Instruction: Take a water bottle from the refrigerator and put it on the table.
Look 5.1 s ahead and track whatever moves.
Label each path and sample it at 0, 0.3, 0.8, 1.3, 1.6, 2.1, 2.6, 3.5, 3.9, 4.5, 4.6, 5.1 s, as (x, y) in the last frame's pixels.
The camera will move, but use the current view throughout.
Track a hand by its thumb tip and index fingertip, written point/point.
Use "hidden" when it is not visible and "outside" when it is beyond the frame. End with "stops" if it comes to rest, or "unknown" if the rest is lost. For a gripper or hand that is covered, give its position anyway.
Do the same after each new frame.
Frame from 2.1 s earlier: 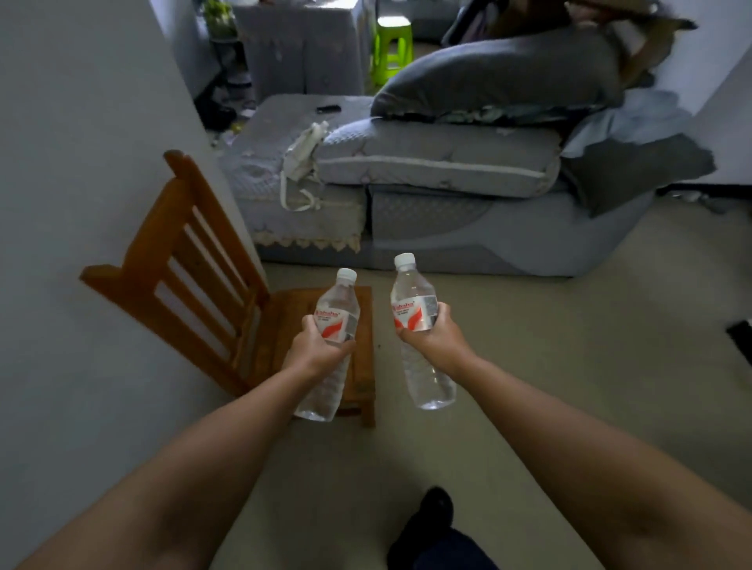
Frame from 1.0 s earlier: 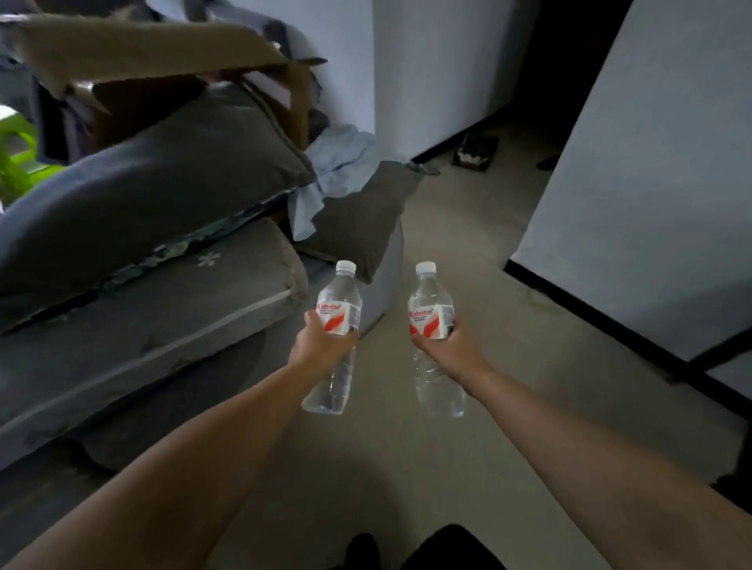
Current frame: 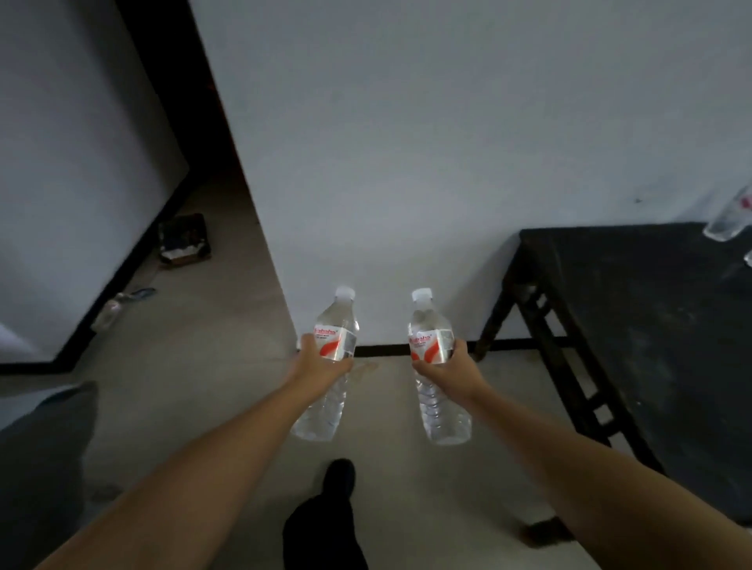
clear water bottle with red label: (329, 364) (375, 274) (478, 239) (612, 227) (693, 236) outside outside outside outside hidden hidden hidden
clear water bottle with red label: (437, 367) (470, 303) (545, 278) (687, 270) outside outside outside outside outside hidden hidden hidden
left hand: (354, 356)/(323, 338) (397, 276)/(377, 260) (496, 249)/(484, 232) (629, 238)/(615, 222) (709, 250)/(693, 237) outside outside (738, 235)/(735, 235) (579, 231)/(571, 232) (426, 206)/(422, 210) (407, 207)/(402, 211) (328, 248)/(318, 252)
right hand: (413, 362)/(437, 343) (453, 295)/(482, 291) (534, 273)/(565, 280) (671, 269)/(708, 281) (747, 278)/outside outside outside outside (635, 256)/(643, 260) (471, 208)/(474, 212) (451, 207)/(454, 213) (365, 223)/(359, 225)

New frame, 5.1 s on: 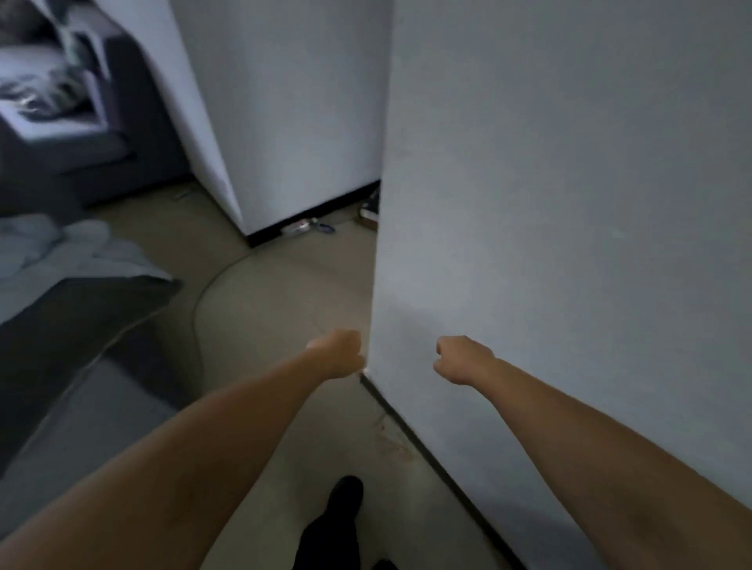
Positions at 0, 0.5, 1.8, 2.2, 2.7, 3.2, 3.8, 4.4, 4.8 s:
left hand: (360, 351)/(356, 343) (86, 464)/(90, 464) unknown
right hand: (442, 357)/(441, 349) (188, 396)/(196, 379) outside unknown

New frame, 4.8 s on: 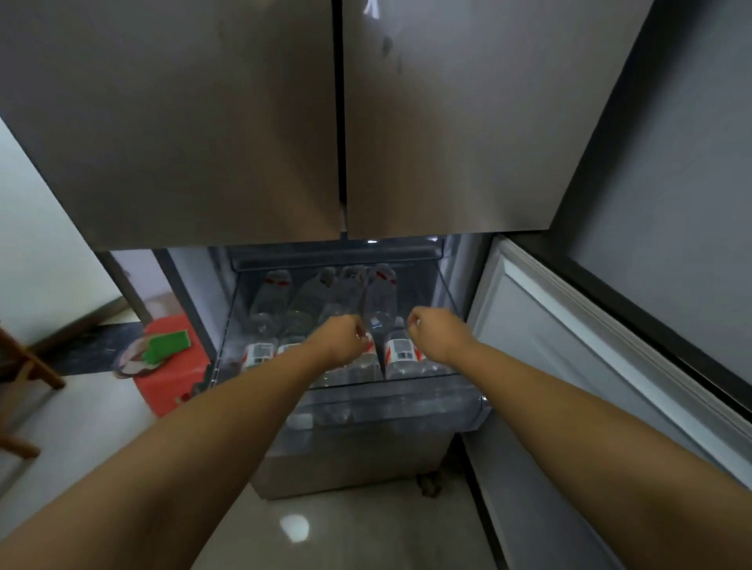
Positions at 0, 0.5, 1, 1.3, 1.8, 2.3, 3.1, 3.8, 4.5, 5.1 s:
clear water bottle with red label: (345, 294) (345, 294) (348, 305) (344, 330) (344, 342) (348, 343) (411, 332) (410, 497) outside hidden
clear water bottle with red label: (381, 296) (381, 296) (379, 310) (379, 330) (382, 339) (388, 335) (463, 356) outside hidden hidden
left hand: (365, 337)/(362, 337) (360, 308)/(338, 285) (359, 317)/(342, 305) (368, 355)/(334, 307) (368, 339)/(318, 311) (369, 325)/(356, 332) (443, 320)/(434, 316) (432, 533)/(426, 467) outside unknown
right hand: (412, 321)/(411, 324) (370, 298)/(383, 302) (372, 312)/(383, 310) (371, 345)/(386, 337) (377, 321)/(394, 329) (365, 312)/(383, 328) (438, 326)/(450, 331) outside unknown

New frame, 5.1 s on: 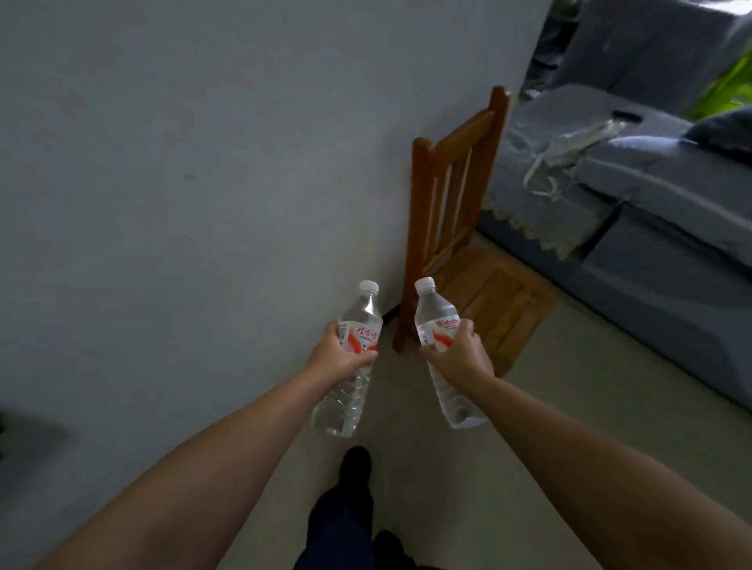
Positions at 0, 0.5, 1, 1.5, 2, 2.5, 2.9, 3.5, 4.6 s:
clear water bottle with red label: (351, 358) (467, 291) (630, 335) outside outside outside outside hidden hidden
clear water bottle with red label: (447, 353) (554, 336) (717, 423) outside outside outside hidden hidden hidden
left hand: (379, 353)/(350, 326) (495, 290)/(480, 261) (675, 343)/(658, 309) outside outside outside unknown
right hand: (423, 340)/(457, 320) (537, 312)/(569, 316) (710, 386)/outside outside outside outside unknown

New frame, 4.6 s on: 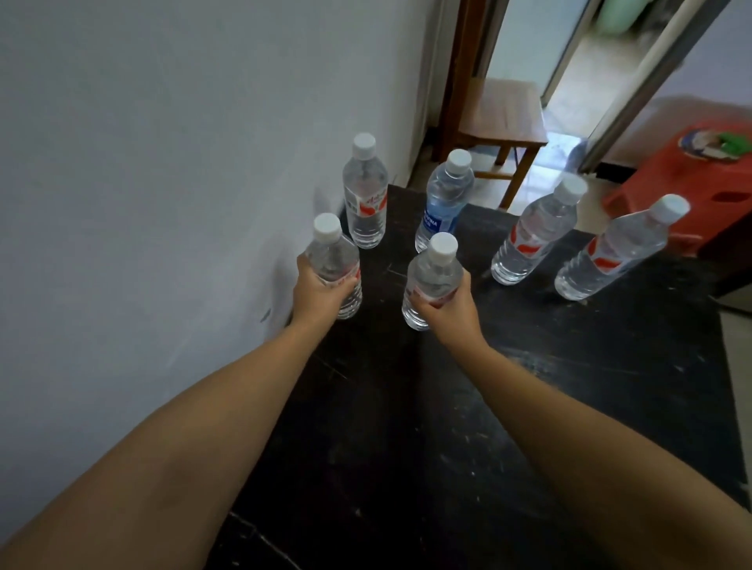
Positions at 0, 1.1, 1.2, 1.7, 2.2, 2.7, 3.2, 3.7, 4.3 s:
left hand: (357, 277)/(318, 249) (268, 450)/(266, 452) (247, 488)/(243, 501) outside unknown
right hand: (410, 296)/(444, 261) (366, 450)/(376, 446) (342, 475)/(352, 461) outside outside unknown

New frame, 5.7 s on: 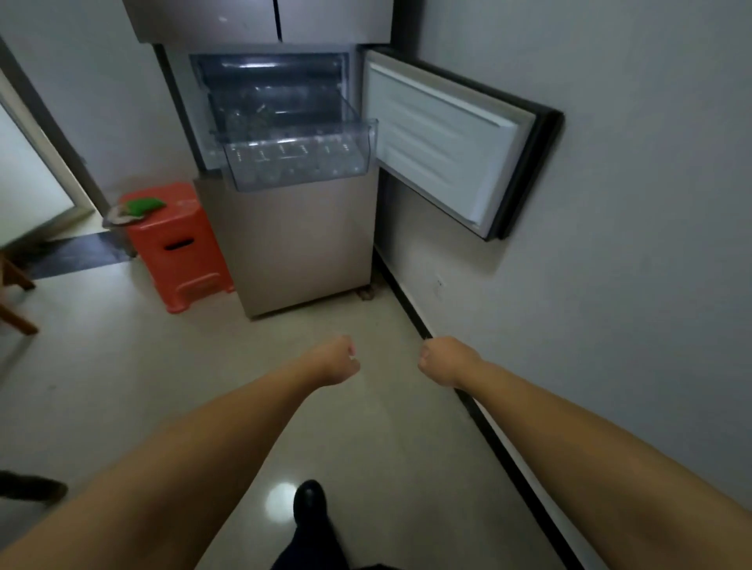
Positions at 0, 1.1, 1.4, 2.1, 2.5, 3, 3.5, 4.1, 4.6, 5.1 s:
clear water bottle with red label: hidden (237, 118) (237, 118) (239, 124) (247, 127) (245, 133) (253, 132) (295, 105) (356, 135) (381, 197)
clear water bottle with red label: hidden (263, 119) (263, 119) (263, 120) (266, 119) (271, 125) (276, 128) (326, 107) (386, 144) (410, 225)
left hand: (356, 358)/(350, 348) (275, 123)/(277, 128) (268, 110)/(268, 116) (258, 127)/(238, 129) (257, 122)/(237, 131) (266, 136)/(232, 132) (260, 114)/(261, 136) (301, 90)/(307, 104) (367, 137)/(367, 132) (386, 200)/(393, 193)
right hand: (425, 355)/(433, 368) (290, 130)/(295, 141) (289, 112)/(292, 120) (250, 123)/(262, 130) (261, 117)/(268, 126) (270, 131)/(281, 141) (260, 115)/(272, 133) (312, 83)/(314, 103) (366, 139)/(388, 142) (396, 216)/(423, 223)

